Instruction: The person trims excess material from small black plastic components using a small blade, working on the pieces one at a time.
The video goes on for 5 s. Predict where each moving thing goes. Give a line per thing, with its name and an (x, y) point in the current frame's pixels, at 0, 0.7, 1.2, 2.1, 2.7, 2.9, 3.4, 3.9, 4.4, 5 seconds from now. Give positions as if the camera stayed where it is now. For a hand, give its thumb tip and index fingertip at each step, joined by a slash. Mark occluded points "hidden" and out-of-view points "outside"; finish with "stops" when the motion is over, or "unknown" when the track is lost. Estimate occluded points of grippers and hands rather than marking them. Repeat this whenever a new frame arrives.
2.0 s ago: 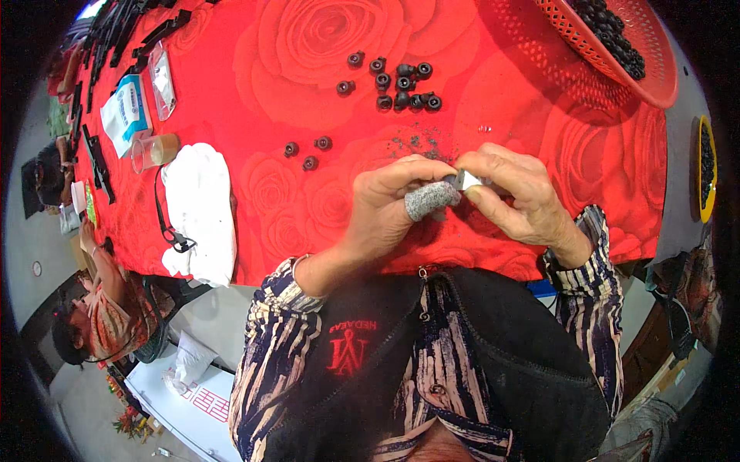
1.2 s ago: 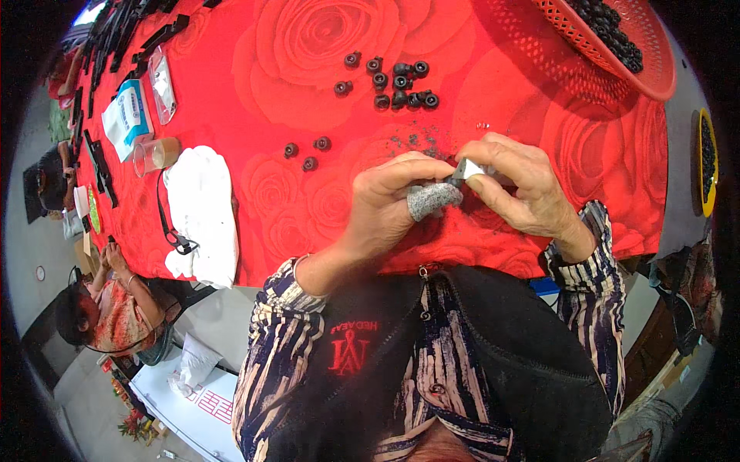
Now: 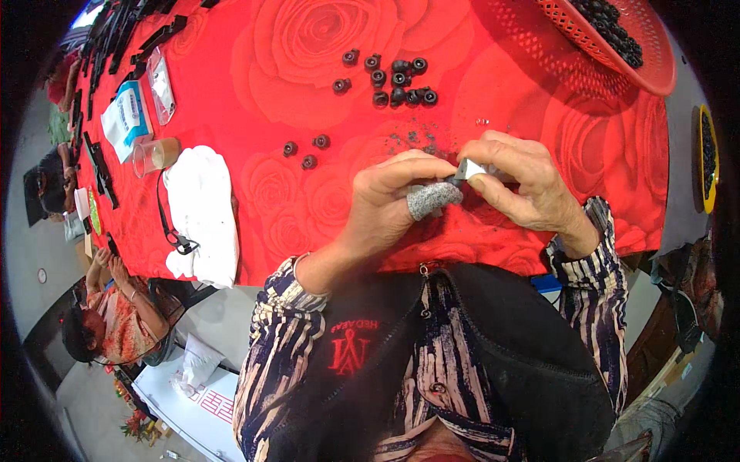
small metal blade: (469, 169) (483, 200) (490, 217) (486, 230) (495, 177) (490, 174) (485, 171) (494, 176) (496, 166) (491, 206)
small round black plastic component: (453, 181) hidden hidden hidden hidden hidden hidden (303, 144) stops
small round black plastic component: (341, 85) (341, 85) (341, 85) (341, 85) (341, 85) (341, 85) (337, 83) (454, 170) (464, 172) (462, 194)
left hand: (450, 194)/(457, 173) (452, 191)/(467, 186) (449, 187)/(466, 183) (442, 192)/(460, 186) (415, 162)/(407, 141) (316, 123)/(306, 111) (349, 79)/(330, 74) (438, 164)/(452, 157) (443, 168)/(457, 164) (448, 183)/(457, 200)
right hand: (476, 179)/(464, 161) (472, 201)/(458, 181) (465, 206)/(472, 183) (458, 210)/(463, 189) (471, 165)/(478, 158) (468, 161)/(476, 157) (466, 160)/(473, 154) (469, 171)/(467, 151) (466, 178)/(461, 157) (467, 199)/(468, 176)

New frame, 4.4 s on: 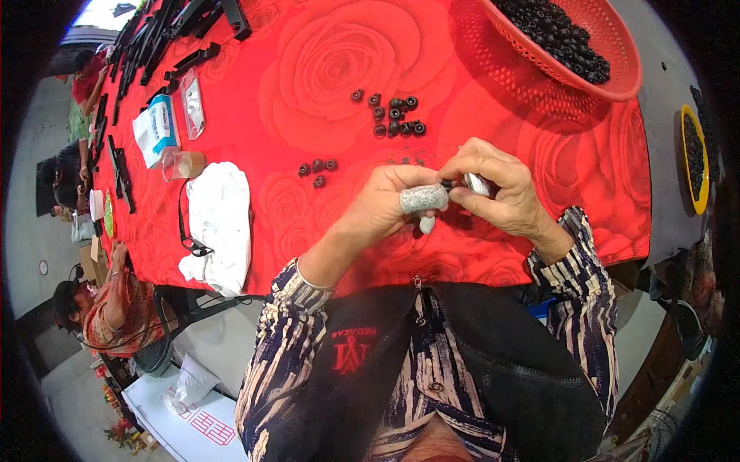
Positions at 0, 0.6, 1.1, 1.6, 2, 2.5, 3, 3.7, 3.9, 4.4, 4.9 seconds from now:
small metal blade: (476, 184) (473, 217) (475, 221) (481, 205) (484, 213) (485, 216) (482, 233) (459, 185) stops
small round black plastic component: (446, 186) (447, 206) (449, 206) (451, 199) (453, 208) (451, 201) (446, 199) (439, 197) stops
left hand: (431, 186)/(445, 185) (436, 200)/(445, 216) (440, 202)/(451, 216) (441, 200)/(455, 213) (440, 204)/(454, 214) (435, 196)/(451, 205) (438, 206)/(453, 203) (440, 214)/(445, 192) (440, 211)/(444, 191) (437, 205)/(446, 191) (432, 194)/(447, 191)
right hand: (452, 195)/(447, 177) (453, 214)/(451, 191) (445, 222)/(450, 198) (446, 218)/(451, 195) (445, 224)/(451, 200) (449, 213)/(450, 188) (451, 216)/(447, 193) (461, 198)/(453, 178) stops

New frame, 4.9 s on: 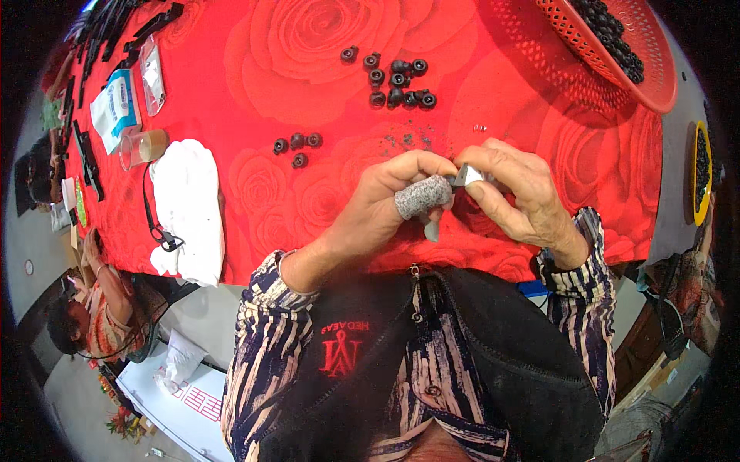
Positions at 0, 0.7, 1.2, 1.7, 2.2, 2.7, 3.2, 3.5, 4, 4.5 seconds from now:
small metal blade: (469, 176) (468, 172) (468, 175) (459, 193) (472, 166) (468, 174) (487, 187) (477, 213) (499, 226) (500, 196)
small round black plastic component: (450, 182) (451, 181) (451, 184) (441, 171) (447, 178) (450, 184) (442, 171) (451, 179) (464, 192) (459, 183)
left hand: (441, 184)/(457, 178) (444, 191)/(451, 176) (443, 193)/(454, 178) (438, 182)/(452, 176) (443, 189)/(451, 169) (444, 195)/(451, 177) (431, 175)/(444, 168) (444, 188)/(457, 192) (444, 188)/(463, 189) (444, 188)/(456, 185)
right hand: (470, 188)/(464, 165) (474, 183)/(463, 160) (472, 187)/(467, 167) (468, 198)/(460, 181) (472, 179)/(469, 156) (473, 183)/(465, 165) (473, 207)/(469, 175) (462, 204)/(459, 174) (459, 201)/(469, 187) (464, 221)/(475, 180)

